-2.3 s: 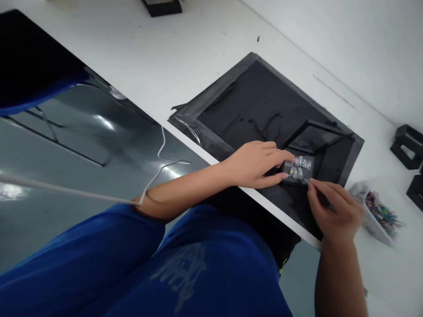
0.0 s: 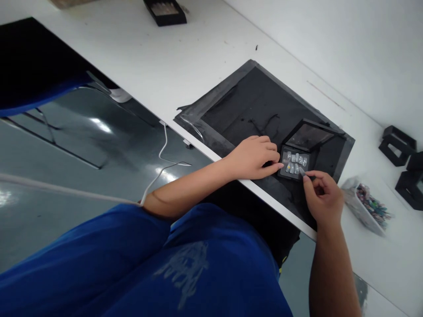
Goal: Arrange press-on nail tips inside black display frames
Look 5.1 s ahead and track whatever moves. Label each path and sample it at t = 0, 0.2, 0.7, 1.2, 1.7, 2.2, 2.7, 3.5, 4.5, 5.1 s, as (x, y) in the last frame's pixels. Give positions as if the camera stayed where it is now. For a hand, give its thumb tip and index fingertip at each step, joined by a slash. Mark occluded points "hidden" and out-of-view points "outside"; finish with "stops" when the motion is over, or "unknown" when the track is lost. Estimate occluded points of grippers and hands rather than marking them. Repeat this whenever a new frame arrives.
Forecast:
clear plastic tub of nail tips: (368, 205) (368, 205) (368, 205) (368, 205) (368, 205) (368, 205) (370, 210) (358, 221) stops
left hand: (281, 166)/(271, 166) (282, 167)/(271, 167) (283, 173)/(275, 170) (283, 176)/(277, 169) (277, 169)/(278, 170) (342, 206)/(341, 210) (345, 207)/(347, 205) (350, 225)/(341, 211) stops

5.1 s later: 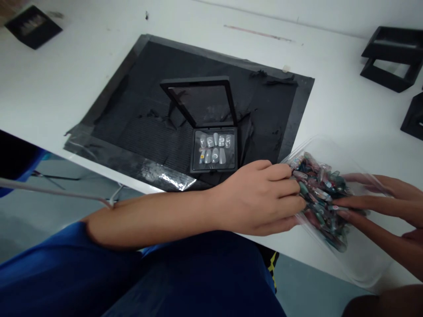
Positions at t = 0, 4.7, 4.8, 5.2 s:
clear plastic tub of nail tips: (330, 206) (377, 183) stops
left hand: (301, 224)/(295, 204) (295, 247)/(313, 213) (286, 244)/(314, 212) (109, 98)/(159, 76)

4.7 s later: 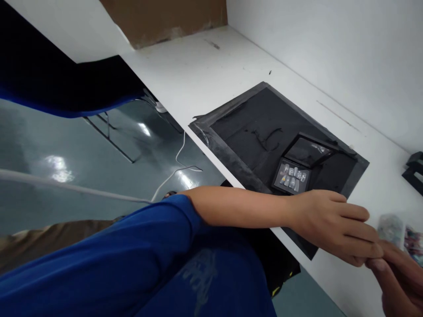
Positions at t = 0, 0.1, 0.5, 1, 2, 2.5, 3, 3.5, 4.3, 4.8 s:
black display frame with grey nail tips: (291, 177) (291, 177) (290, 179) (290, 178) (299, 182) (301, 185) (312, 178) (173, 44) (167, 35) (164, 31)
small grey press-on nail tip: hidden hidden (322, 200) (302, 190) hidden hidden hidden hidden hidden hidden
left hand: (375, 266)/(373, 253) (373, 261)/(379, 252) (305, 146)/(319, 141) (312, 153)/(310, 137) (292, 202)/(299, 189) (295, 201)/(311, 188) (290, 174)/(307, 176) (210, 77)/(206, 66) unknown

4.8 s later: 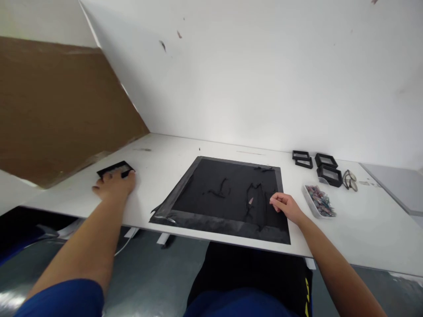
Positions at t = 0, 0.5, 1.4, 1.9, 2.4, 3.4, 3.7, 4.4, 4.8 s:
black display frame with grey nail tips: (116, 172) (138, 165) (142, 163) (145, 162) (127, 164) hidden hidden hidden hidden
empty black display frame: (330, 175) (330, 175) (328, 174) (382, 158) (264, 212) (265, 194) (262, 194) (272, 203) (270, 200)
right hand: (269, 202)/(266, 199) (270, 201)/(266, 198) (329, 177)/(331, 173) (371, 174)/(380, 170) (281, 230)/(281, 227) (268, 198)/(267, 199) (264, 196)/(262, 196) (271, 203)/(271, 194) (273, 201)/(275, 201)

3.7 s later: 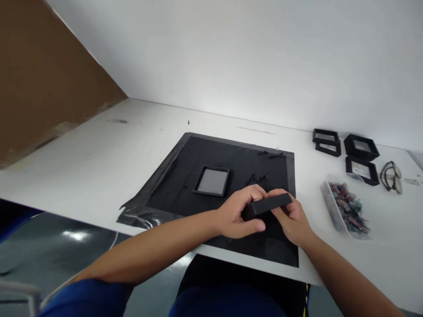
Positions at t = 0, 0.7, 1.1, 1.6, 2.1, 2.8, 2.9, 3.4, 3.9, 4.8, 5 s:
empty black display frame: (267, 205) (285, 215) (281, 208) (284, 207) (285, 201) (283, 197) (284, 198) (264, 185) (274, 191) (278, 195) (278, 195)
left hand: (265, 232)/(260, 212) (271, 270)/(261, 232) (267, 263)/(268, 230) (267, 265)/(280, 218) (265, 213)/(263, 203) (259, 205)/(260, 198) (263, 213)/(260, 203) (253, 187)/(257, 174) (268, 214)/(272, 192) (271, 229)/(276, 209) (270, 226)/(274, 206)
right hand: (270, 203)/(266, 201) (279, 213)/(280, 196) (281, 208)/(285, 205) (284, 205)/(286, 202) (287, 202)/(286, 201) (292, 195)/(285, 197) (289, 196)/(286, 202) (270, 204)/(275, 210) (277, 209)/(277, 207) (276, 216)/(274, 210) (277, 214)/(275, 208)

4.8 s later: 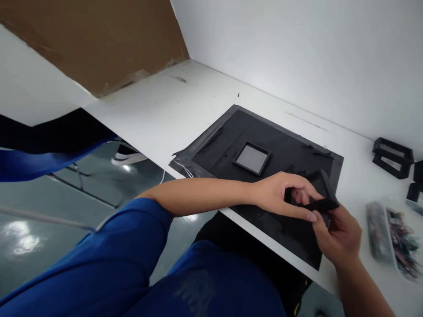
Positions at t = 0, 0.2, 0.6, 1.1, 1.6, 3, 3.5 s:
empty black display frame: (320, 194) (321, 194) (328, 187) (326, 188) (352, 185) (359, 226) (349, 223)
left hand: (314, 223)/(322, 206) (315, 220)/(320, 202) (314, 206)/(320, 191) (314, 213)/(318, 209) (308, 209)/(325, 227) (305, 243)/(307, 246) (314, 231)/(324, 219)
right hand: (311, 213)/(310, 206) (315, 211)/(312, 205) (325, 211)/(326, 211) (315, 214)/(316, 204) (333, 214)/(333, 203) (374, 297)/(342, 243) (352, 258)/(337, 242)

